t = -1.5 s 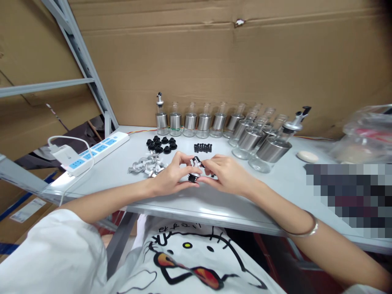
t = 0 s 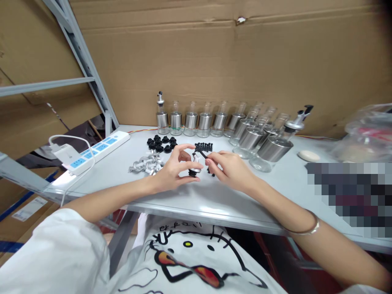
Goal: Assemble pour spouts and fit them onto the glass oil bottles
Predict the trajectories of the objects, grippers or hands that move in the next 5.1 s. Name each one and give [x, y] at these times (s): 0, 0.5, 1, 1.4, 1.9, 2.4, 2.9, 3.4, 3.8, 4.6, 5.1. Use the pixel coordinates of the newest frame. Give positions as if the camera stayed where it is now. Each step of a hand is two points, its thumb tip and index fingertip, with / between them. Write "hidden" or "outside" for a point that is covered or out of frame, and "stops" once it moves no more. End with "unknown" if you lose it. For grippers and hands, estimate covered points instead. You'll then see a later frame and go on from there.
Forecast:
silver pour spout with black stopper: [194, 165] [194, 165] [195, 165] [195, 166] [195, 168] [196, 173] [197, 177] [198, 178] [198, 179] [197, 173] [199, 179]
black spout lever: [202, 153] [202, 155] [202, 157] [201, 157] [202, 159] [203, 164] [204, 167] [204, 168] [204, 168] [202, 162] [207, 168]
left hand: [199, 180]/[202, 169] [199, 179]/[204, 168] [199, 181]/[202, 169] [199, 183]/[200, 168] [199, 185]/[198, 170] [199, 193]/[198, 176] [200, 195]/[200, 181] [200, 197]/[199, 183] [201, 196]/[199, 182] [199, 190]/[198, 176] [199, 196]/[200, 179]
right hand: [208, 160]/[209, 168] [206, 161]/[209, 170] [205, 162]/[211, 170] [205, 163]/[211, 170] [198, 180]/[204, 168] [199, 180]/[212, 177] [203, 182]/[214, 182] [204, 183]/[214, 183] [203, 183]/[214, 182] [205, 166]/[209, 178] [209, 170]/[197, 170]

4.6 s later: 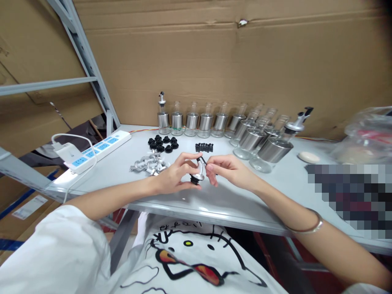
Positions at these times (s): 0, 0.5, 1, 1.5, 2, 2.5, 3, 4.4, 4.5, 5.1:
silver pour spout with black stopper: [198, 173] [200, 179] [202, 182] [200, 175] [198, 171] [199, 169] [199, 169] [198, 165] [198, 164] [197, 168]
black spout lever: [203, 162] [208, 168] [210, 172] [207, 164] [207, 162] [207, 160] [207, 159] [207, 156] [207, 155] [207, 160]
left hand: [199, 189]/[199, 176] [200, 195]/[201, 179] [201, 202]/[204, 182] [200, 192]/[201, 175] [198, 186]/[202, 173] [198, 184]/[202, 169] [198, 184]/[201, 169] [197, 178]/[201, 165] [197, 177]/[202, 165] [195, 178]/[200, 169]
right hand: [206, 166]/[210, 178] [210, 169]/[198, 170] [214, 180]/[196, 174] [209, 170]/[201, 171] [212, 165]/[202, 164] [211, 162]/[206, 157] [211, 163]/[207, 156] [210, 160]/[209, 158] [210, 161]/[209, 158] [209, 165]/[206, 161]

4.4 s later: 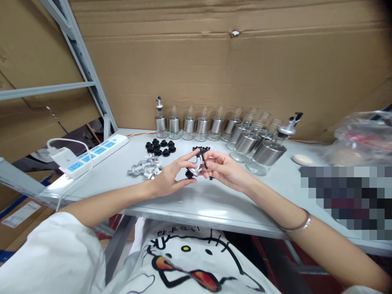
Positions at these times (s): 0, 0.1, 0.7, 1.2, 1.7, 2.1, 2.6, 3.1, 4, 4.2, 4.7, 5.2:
silver pour spout with black stopper: [195, 168] [195, 168] [194, 172] [194, 177] [193, 176] [192, 178] [194, 180] [193, 181] [197, 199] [198, 199] [192, 176] [195, 162]
black spout lever: [203, 159] [203, 159] [203, 164] [204, 169] [203, 169] [202, 170] [201, 171] [202, 172] [209, 192] [208, 192] [200, 168] [198, 153]
left hand: [194, 181]/[198, 169] [194, 181]/[198, 169] [192, 182]/[196, 173] [192, 187]/[197, 177] [191, 186]/[196, 177] [189, 186]/[196, 178] [192, 190]/[194, 182] [193, 190]/[195, 185] [193, 209]/[198, 203] [193, 211]/[199, 203] [195, 186]/[194, 179] [195, 174]/[196, 164]
right hand: [206, 164]/[206, 161] [206, 165]/[206, 162] [205, 169]/[202, 165] [207, 175]/[194, 172] [205, 174]/[196, 172] [204, 175]/[194, 173] [204, 176]/[198, 180] [202, 182]/[192, 178] [212, 204]/[198, 193] [209, 207]/[202, 195] [205, 182]/[195, 173] [206, 159]/[199, 157]

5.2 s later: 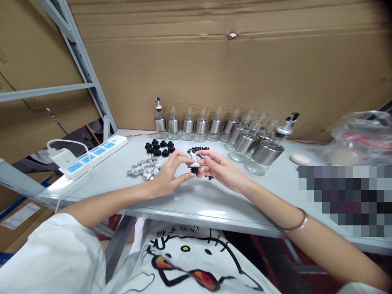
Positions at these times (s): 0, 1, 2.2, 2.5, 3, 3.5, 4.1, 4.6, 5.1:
silver pour spout with black stopper: [194, 163] [197, 167] [241, 131] [239, 136] [215, 132] [213, 144] [211, 146] [209, 151] [211, 150]
black spout lever: [197, 154] hidden [239, 117] [236, 117] [218, 113] [218, 127] [216, 128] [214, 137] [218, 136]
glass oil bottle with steel sleeve: [173, 126] [173, 126] [185, 118] [201, 170] [203, 183] stops
left hand: [194, 174]/[195, 164] [194, 173]/[194, 170] [185, 98]/[182, 84] [210, 151]/[200, 134] [212, 171]/[204, 137] [211, 177]/[208, 147] [208, 174]/[205, 156] [207, 175]/[197, 164] [207, 173]/[201, 161]
right hand: [205, 159]/[197, 157] [194, 177]/[195, 169] [238, 139]/[235, 136] [236, 144]/[231, 141] [206, 163]/[211, 128] [211, 167]/[208, 146] [214, 168]/[205, 149] [214, 168]/[204, 162] [220, 169]/[206, 159]

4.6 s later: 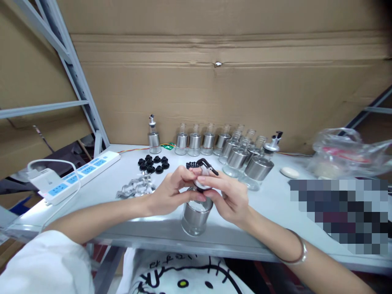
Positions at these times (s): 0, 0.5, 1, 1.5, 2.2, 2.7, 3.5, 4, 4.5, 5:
silver pour spout with black stopper: [203, 176] [205, 176] [173, 117] [170, 123] stops
black spout lever: [208, 165] [211, 165] [174, 110] [170, 118] stops
glass oil bottle with steel sleeve: [197, 213] [198, 212] [170, 140] stops
bare silver spout body: hidden hidden hidden hidden hidden hidden [165, 191] [184, 188] [193, 184] [191, 203]
left hand: [202, 199]/[192, 186] [202, 196]/[196, 184] [174, 125]/[168, 118] [171, 129]/[167, 122] [158, 143]/[165, 139] [153, 171]/[152, 177] [167, 189]/[158, 191] [187, 181]/[176, 192] [191, 194]/[177, 192] [197, 226]/[197, 208]
right hand: [210, 191]/[198, 185] [216, 192]/[201, 182] [243, 173]/[235, 181] [231, 181]/[233, 201] [231, 183]/[234, 201] [219, 188]/[225, 198] [223, 192]/[225, 197] [194, 202]/[208, 204] [200, 177]/[202, 186] [191, 189]/[197, 201]

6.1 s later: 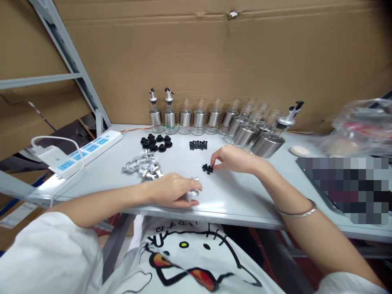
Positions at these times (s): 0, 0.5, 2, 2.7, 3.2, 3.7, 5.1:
small black spout plug: [212, 167] [206, 164] [199, 178] [200, 179] [201, 181] [200, 180] hidden
left hand: [196, 202]/[198, 192] [197, 202]/[198, 192] [195, 202]/[198, 194] [195, 207]/[203, 194] [195, 208]/[201, 196] [194, 208]/[199, 196] [198, 202]/[203, 185]
right hand: [217, 166]/[213, 168] [205, 168]/[206, 165] [199, 180]/[199, 178] [200, 181]/[188, 182] [200, 183]/[190, 185] [199, 181]/[190, 184] [189, 173]/[202, 184]

